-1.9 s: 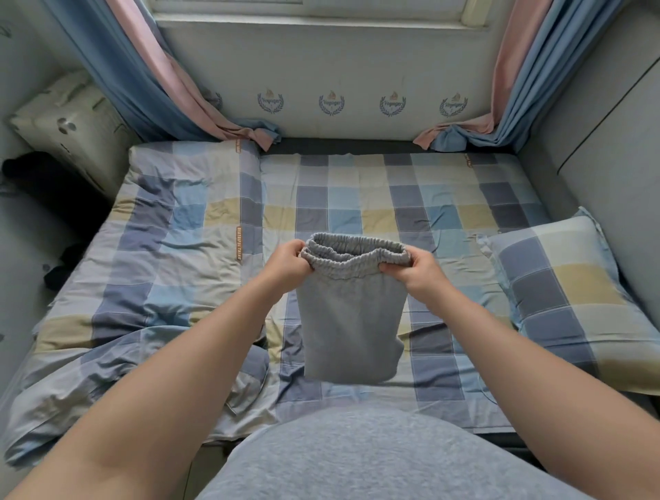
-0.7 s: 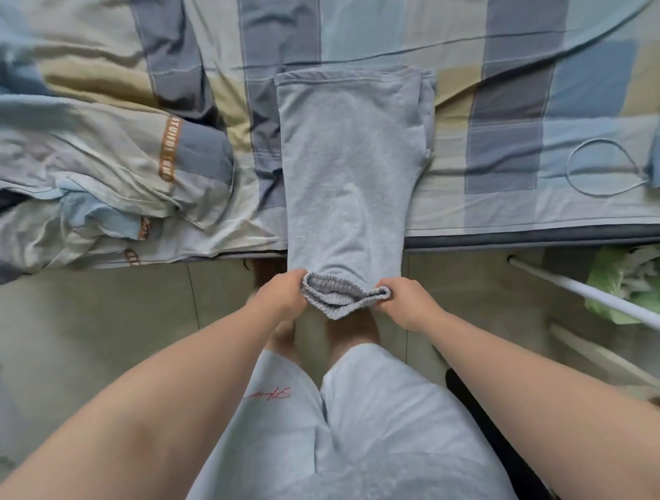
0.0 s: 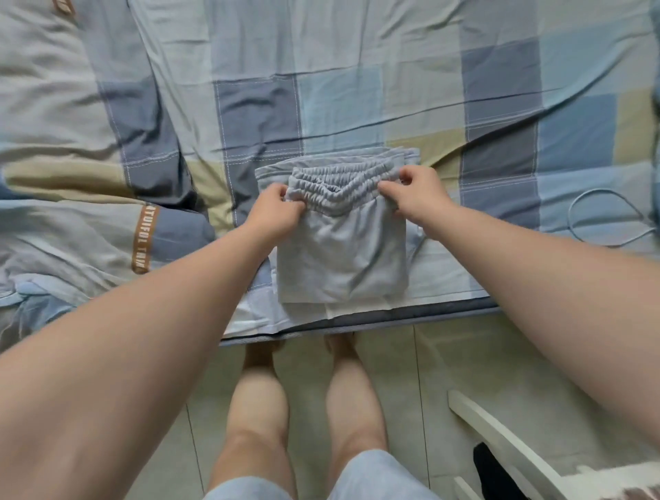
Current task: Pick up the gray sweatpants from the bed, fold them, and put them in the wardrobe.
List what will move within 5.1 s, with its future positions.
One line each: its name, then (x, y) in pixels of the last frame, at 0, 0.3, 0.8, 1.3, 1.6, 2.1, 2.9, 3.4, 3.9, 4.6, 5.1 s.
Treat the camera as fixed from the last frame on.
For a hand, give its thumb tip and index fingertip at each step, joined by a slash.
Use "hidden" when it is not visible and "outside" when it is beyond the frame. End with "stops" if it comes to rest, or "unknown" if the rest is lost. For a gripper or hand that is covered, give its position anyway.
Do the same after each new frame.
light gray sweatpants (shorts): (341, 229) (341, 219) (338, 219) (311, 335) (305, 439) outside hidden outside outside outside outside
left hand: (303, 204)/(298, 200) (298, 207)/(257, 194) (308, 213)/(277, 214) (269, 297)/(249, 292) (269, 409)/(237, 366) unknown
right hand: (375, 182)/(385, 182) (381, 185)/(404, 168) (365, 219)/(387, 211) (355, 317)/(361, 316) (390, 461)/(397, 438) unknown

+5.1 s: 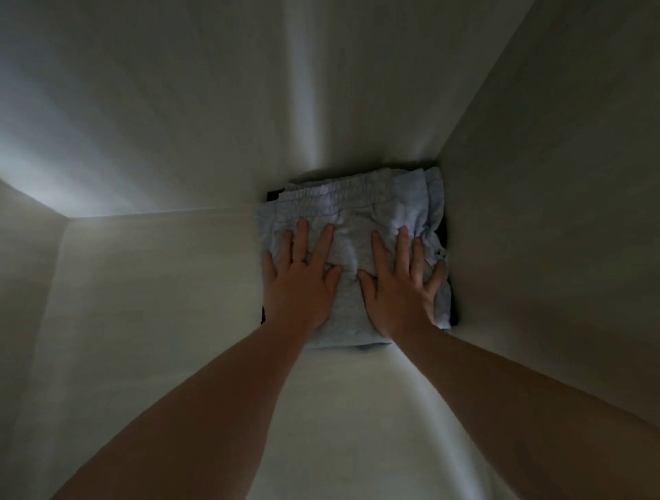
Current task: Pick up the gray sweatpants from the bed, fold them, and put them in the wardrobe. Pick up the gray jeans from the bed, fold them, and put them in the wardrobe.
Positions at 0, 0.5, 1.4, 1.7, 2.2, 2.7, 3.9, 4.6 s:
left hand: (336, 264)/(324, 222) (336, 468)/(317, 411) unknown
right hand: (363, 269)/(381, 232) (396, 431)/(405, 382) unknown

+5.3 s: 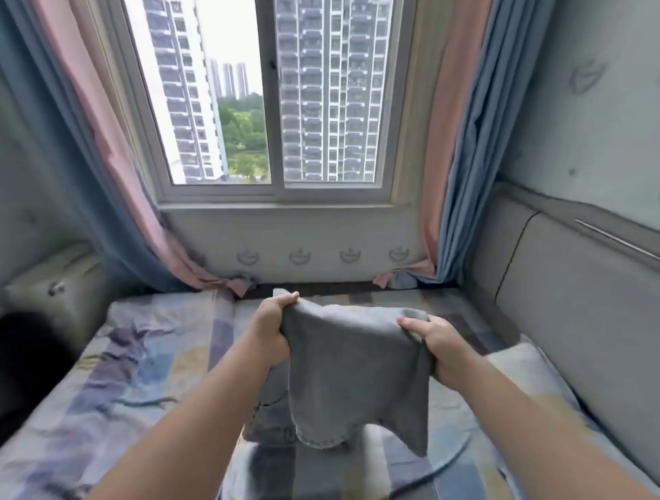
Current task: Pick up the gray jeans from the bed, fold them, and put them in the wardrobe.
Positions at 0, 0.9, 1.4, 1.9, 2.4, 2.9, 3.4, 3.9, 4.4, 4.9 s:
gray denim jeans: (351, 371) outside outside outside outside outside outside outside outside outside
left hand: (303, 296)/(312, 307) outside/(469, 496) outside/(458, 498) (506, 496)/outside (480, 411)/(481, 416) (456, 397)/(450, 411) outside (489, 445)/(497, 453) (479, 392)/(480, 394) outside
right hand: (397, 322)/(392, 323) (489, 490)/(482, 480) (553, 473)/(552, 476) (538, 400)/(535, 380) outside/(480, 470) (517, 486)/(502, 490) (562, 410)/(552, 418) outside/(511, 476) outside (560, 438)/(538, 449)

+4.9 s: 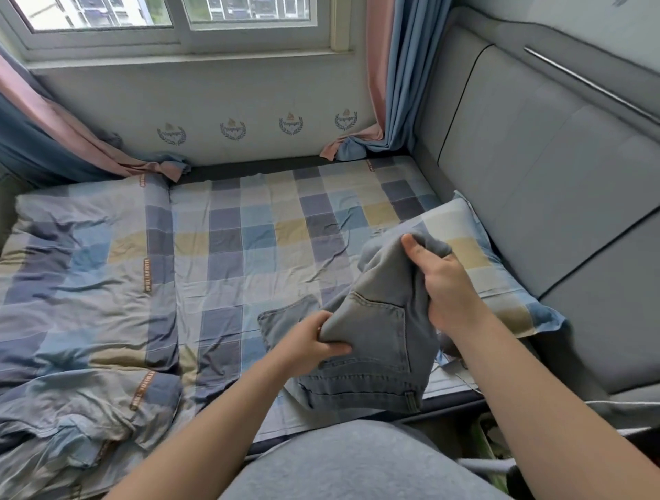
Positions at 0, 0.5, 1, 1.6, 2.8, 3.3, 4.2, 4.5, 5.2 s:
gray denim jeans: (366, 330) (363, 331) (326, 327) (344, 317) (312, 302) (306, 323) (321, 332) (325, 340) (350, 352)
left hand: (356, 350)/(347, 327) (333, 326)/(334, 330) (308, 245)/(315, 253) (326, 255)/(318, 259) (285, 232)/(299, 248) (280, 233)/(282, 247) (304, 242)/(315, 252) (267, 258)/(268, 255) (297, 285)/(301, 280)
right hand: (401, 239)/(380, 250) (424, 238)/(414, 244) (340, 317)/(375, 269) (367, 267)/(359, 267) (353, 340)/(372, 234) (363, 243)/(371, 239) (359, 336)/(353, 331) (370, 311)/(362, 302) (406, 264)/(404, 258)

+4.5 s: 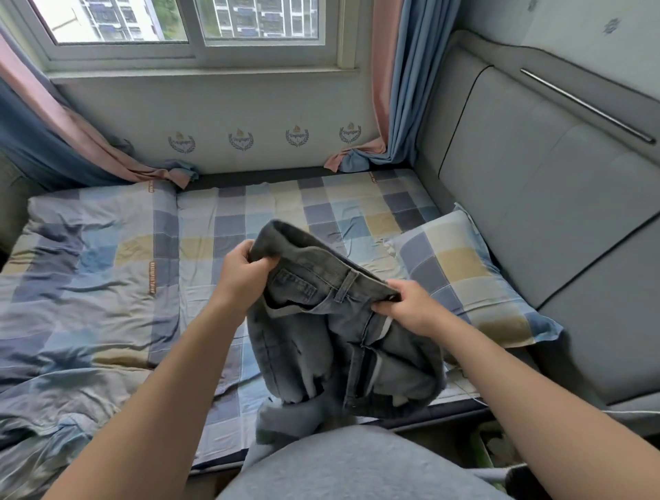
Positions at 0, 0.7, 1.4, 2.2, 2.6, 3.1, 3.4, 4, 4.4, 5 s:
gray denim jeans: (330, 335) (354, 348) (338, 342) (330, 353) (329, 353) (329, 354) (329, 359) (327, 332) (317, 225) (327, 2)
left hand: (278, 256)/(278, 253) (304, 283)/(308, 279) (238, 280)/(249, 271) (245, 315)/(238, 320) (219, 315)/(214, 316) (223, 324)/(222, 321) (219, 325)/(235, 317) (218, 277)/(215, 275) (157, 100)/(142, 104) outside
right hand: (374, 309)/(366, 300) (408, 264)/(406, 258) (461, 272)/(447, 261) (466, 290)/(451, 285) (464, 293)/(446, 282) (458, 294)/(437, 284) (460, 297)/(436, 285) (459, 261)/(450, 257) (482, 73)/(483, 83) outside

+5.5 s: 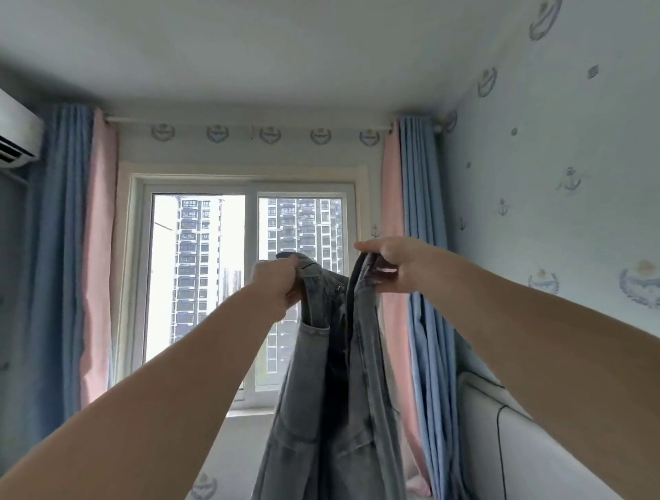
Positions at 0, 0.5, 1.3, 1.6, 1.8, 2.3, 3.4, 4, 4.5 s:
gray denim jeans: (332, 392) (349, 358) (233, 345) (134, 350) (83, 334) outside outside outside outside
left hand: (304, 265)/(307, 262) (351, 281)/(333, 255) (218, 255)/(228, 249) (141, 252)/(145, 256) (97, 238)/(111, 233) outside outside outside outside
right hand: (350, 253)/(362, 260) (324, 226)/(328, 229) (299, 265)/(304, 266) (226, 244)/(229, 250) (197, 218)/(200, 224) (47, 96)/(80, 121) outside outside outside

